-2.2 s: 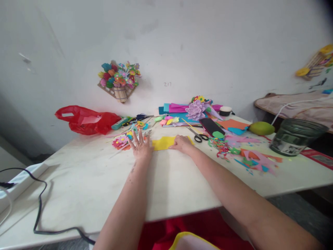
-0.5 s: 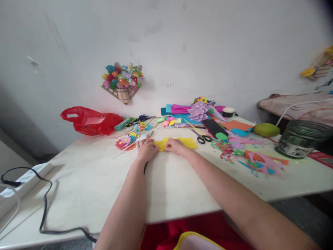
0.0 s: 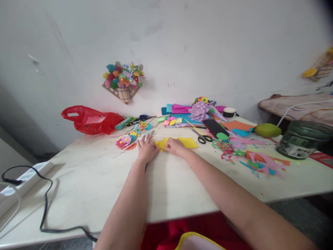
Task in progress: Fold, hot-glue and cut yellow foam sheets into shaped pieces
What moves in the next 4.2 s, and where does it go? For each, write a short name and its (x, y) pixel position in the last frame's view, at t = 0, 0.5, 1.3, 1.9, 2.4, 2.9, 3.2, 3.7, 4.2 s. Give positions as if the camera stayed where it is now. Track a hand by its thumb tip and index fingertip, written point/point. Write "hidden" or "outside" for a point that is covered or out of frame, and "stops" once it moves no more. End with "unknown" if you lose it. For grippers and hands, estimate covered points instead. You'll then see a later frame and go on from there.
left hand: (159, 149)/(156, 150) (159, 149)/(156, 148) (159, 149)/(154, 151) (156, 150)/(151, 148) (164, 147)/(160, 141) (165, 147)/(161, 142) (164, 146)/(163, 141) (170, 147)/(168, 142) (171, 147)/(167, 141)
right hand: (163, 149)/(167, 150) (164, 150)/(169, 150) (172, 149)/(176, 149) (171, 149)/(176, 149) (167, 150)/(171, 151) (175, 151)/(177, 150) (173, 149)/(174, 147) (174, 148)/(176, 148) (177, 148)/(179, 147)

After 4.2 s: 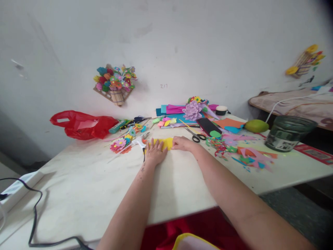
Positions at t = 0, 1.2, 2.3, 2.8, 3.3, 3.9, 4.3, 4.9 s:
left hand: (167, 148)/(163, 142) (171, 146)/(168, 141) (173, 146)/(167, 140) (174, 146)/(167, 140) unknown
right hand: (173, 149)/(174, 148) (176, 148)/(178, 148) (179, 148)/(181, 147) (181, 146)/(182, 145) unknown

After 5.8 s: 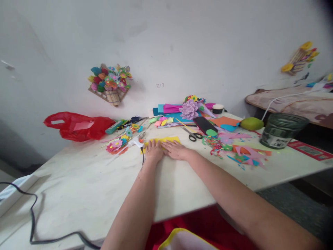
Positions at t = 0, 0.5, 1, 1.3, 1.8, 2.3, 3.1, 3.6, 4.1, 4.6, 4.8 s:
left hand: (161, 146)/(158, 141) (153, 149)/(155, 142) (152, 145)/(154, 140) (156, 144)/(157, 142) (159, 146)/(160, 146) (163, 148)/(163, 148) (162, 148)/(162, 148) stops
right hand: (163, 152)/(161, 144) (164, 152)/(162, 146) (169, 148)/(169, 150) (169, 148)/(169, 150) (170, 147)/(169, 149) (169, 146)/(168, 148) (168, 146)/(167, 147) (168, 146)/(168, 148) stops

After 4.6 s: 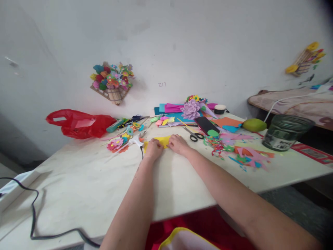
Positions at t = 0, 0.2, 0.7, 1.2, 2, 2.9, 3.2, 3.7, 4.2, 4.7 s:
left hand: (162, 147)/(161, 148) (162, 146)/(161, 148) (162, 147)/(160, 148) (163, 145)/(160, 144) (164, 145)/(166, 142) (168, 145)/(170, 143) (170, 144)/(170, 143) (172, 144)/(169, 142) stops
right hand: (168, 145)/(170, 146) (168, 145)/(171, 146) (166, 145)/(171, 146) (167, 145)/(171, 146) (171, 145)/(175, 146) (174, 145)/(177, 146) (176, 144)/(179, 145) (178, 144)/(181, 144) (180, 143)/(183, 143) (182, 144)/(186, 142)

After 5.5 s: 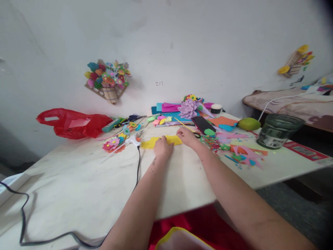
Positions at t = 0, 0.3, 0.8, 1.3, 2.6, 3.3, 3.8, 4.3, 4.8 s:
left hand: (172, 143)/(166, 140) (170, 143)/(167, 140) (164, 144)/(160, 141) (160, 144)/(157, 141) (161, 145)/(156, 141) (154, 140)/(154, 140) (155, 140)/(155, 142) (155, 143)/(155, 145) (157, 148)/(155, 147)
right hand: (177, 135)/(176, 136) (172, 141)/(171, 141) (173, 143)/(171, 144) (169, 144)/(170, 145) (177, 138)/(176, 134) (167, 146)/(166, 145) (176, 142)/(175, 143) (167, 145)/(166, 145) (166, 146)/(167, 146)

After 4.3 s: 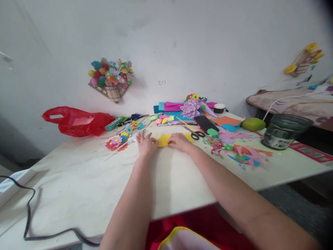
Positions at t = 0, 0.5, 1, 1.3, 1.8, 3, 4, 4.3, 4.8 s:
left hand: (158, 142)/(157, 144) (159, 147)/(157, 146) (158, 147)/(156, 147) (157, 148)/(155, 147) (157, 148)/(155, 148) (157, 146)/(154, 149) (158, 145)/(154, 138) stops
right hand: (170, 144)/(169, 144) (169, 145)/(169, 145) (166, 146)/(167, 146) (166, 146)/(167, 146) (165, 146)/(165, 146) (161, 146)/(166, 146) (160, 146)/(166, 146) (164, 146)/(169, 145) (165, 145)/(171, 143)

